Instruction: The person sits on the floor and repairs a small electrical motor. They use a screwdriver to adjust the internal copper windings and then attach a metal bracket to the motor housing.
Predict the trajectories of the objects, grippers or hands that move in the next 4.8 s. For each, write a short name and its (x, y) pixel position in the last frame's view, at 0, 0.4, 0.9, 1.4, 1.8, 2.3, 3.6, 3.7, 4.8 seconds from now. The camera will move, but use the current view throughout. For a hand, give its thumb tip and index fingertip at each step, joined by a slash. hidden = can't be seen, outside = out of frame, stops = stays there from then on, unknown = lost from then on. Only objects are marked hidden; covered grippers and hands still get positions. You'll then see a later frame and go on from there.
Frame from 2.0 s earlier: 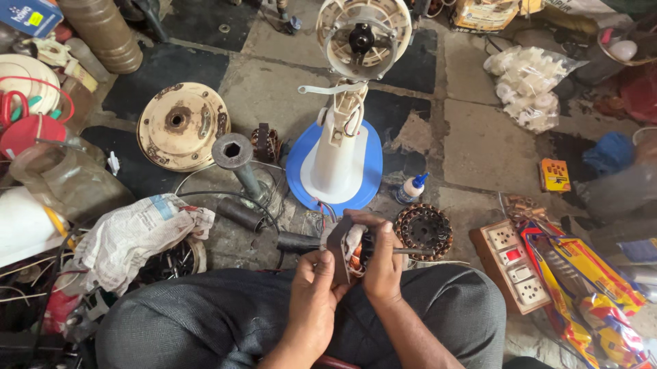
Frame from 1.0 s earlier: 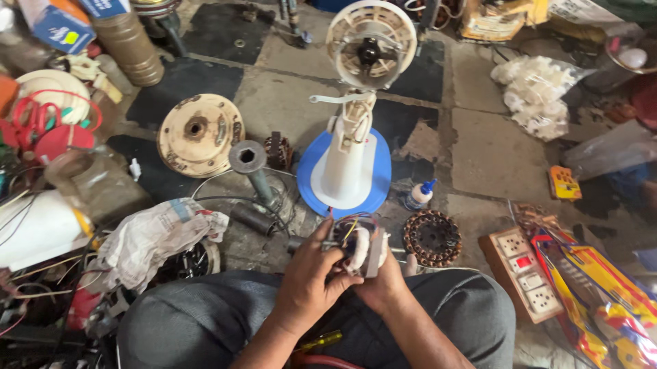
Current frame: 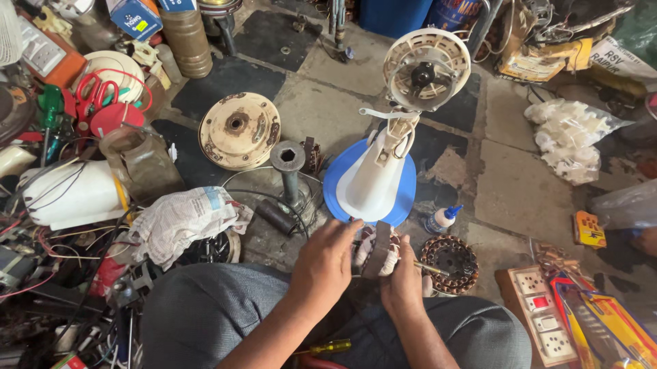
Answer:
motor stator with wrapped copper windings and shaft: (378, 251) (379, 253) (379, 254) (376, 250) (374, 248) (369, 249) (381, 246) (385, 247) (403, 256)
grey metal motor end bracket with gearbox: (130, 286) (130, 286) (130, 286) (130, 286) (130, 286) (130, 286) (116, 280) (101, 272) (319, 255)
left hand: (350, 241)/(358, 219) (339, 230)/(347, 212) (331, 214)/(325, 212) (338, 232)/(334, 223) (317, 231)/(322, 221) (310, 232)/(315, 221) (119, 306)/(83, 277) (107, 297)/(57, 278) (317, 289)/(309, 233)
right hand: (407, 239)/(386, 232) (408, 240)/(386, 233) (407, 242)/(388, 234) (405, 240)/(384, 232) (399, 236)/(380, 228) (397, 237)/(381, 230) (404, 234)/(386, 226) (405, 232)/(386, 225) (432, 247)/(410, 233)

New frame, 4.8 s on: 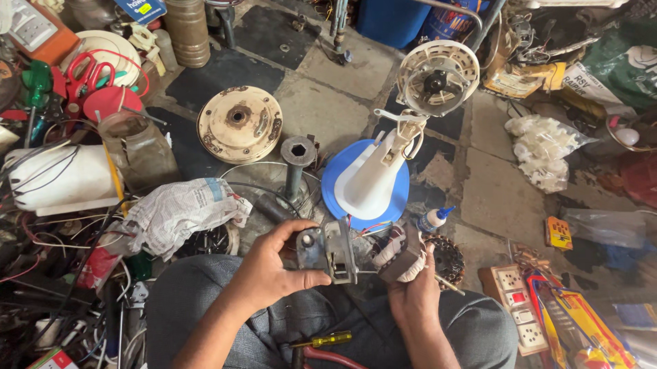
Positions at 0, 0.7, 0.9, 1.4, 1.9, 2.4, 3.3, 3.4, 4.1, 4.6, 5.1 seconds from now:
motor stator with wrapped copper windings and shaft: (402, 254) (391, 266) (391, 266) (382, 266) (383, 267) (379, 269) (378, 268) (376, 268) (374, 263) (395, 264) (400, 270)
grey metal motor end bracket with gearbox: (327, 251) (331, 250) (330, 251) (324, 256) (329, 255) (331, 259) (331, 264) (330, 264) (340, 257) (359, 257) (361, 266)
left hand: (329, 284)/(319, 229) (322, 279)/(321, 235) (313, 273)/(321, 240) (319, 283)/(316, 233) (317, 281)/(312, 234) (316, 280)/(319, 244) (319, 287)/(321, 241) (316, 287)/(321, 241) (335, 285)/(339, 236) (358, 280)/(354, 231) (365, 291)/(365, 235)
right hand: (431, 246)/(409, 232) (421, 254)/(399, 246) (417, 253)/(394, 246) (410, 251)/(387, 247) (417, 249)/(388, 242) (411, 250)/(385, 248) (409, 247)/(385, 243) (407, 247)/(384, 244) (404, 246)/(383, 240) (422, 247)/(396, 238) (420, 249)/(395, 241)

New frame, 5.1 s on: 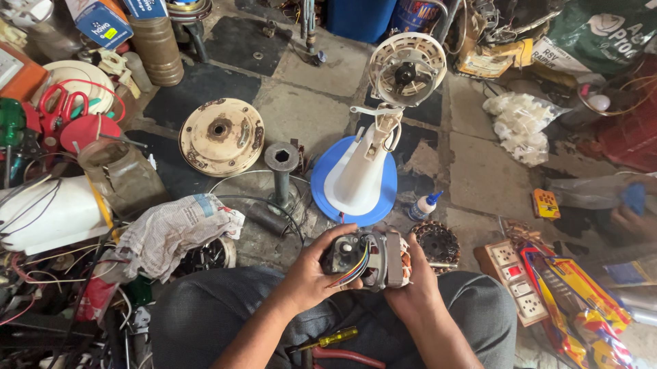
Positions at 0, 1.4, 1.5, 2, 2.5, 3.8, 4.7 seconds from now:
motor stator with wrapped copper windings and shaft: (395, 259) (361, 243) (379, 243) (390, 239) (394, 242) (358, 234) (366, 260)
grey metal motor end bracket with gearbox: (356, 260) (335, 251) (348, 248) (350, 246) (353, 248) (322, 223) (337, 248)
left hand: (363, 285)/(357, 230) (322, 235)/(331, 234) (347, 241)/(340, 235) (361, 271)/(342, 229) (362, 278)/(344, 231) (346, 252)/(332, 217) (359, 287)/(356, 235)
right hand: (413, 237)/(387, 232) (412, 222)/(394, 224) (420, 217)/(394, 219) (427, 217)/(398, 214) (426, 221)/(405, 217) (397, 247)/(377, 241) (377, 285)/(376, 269)

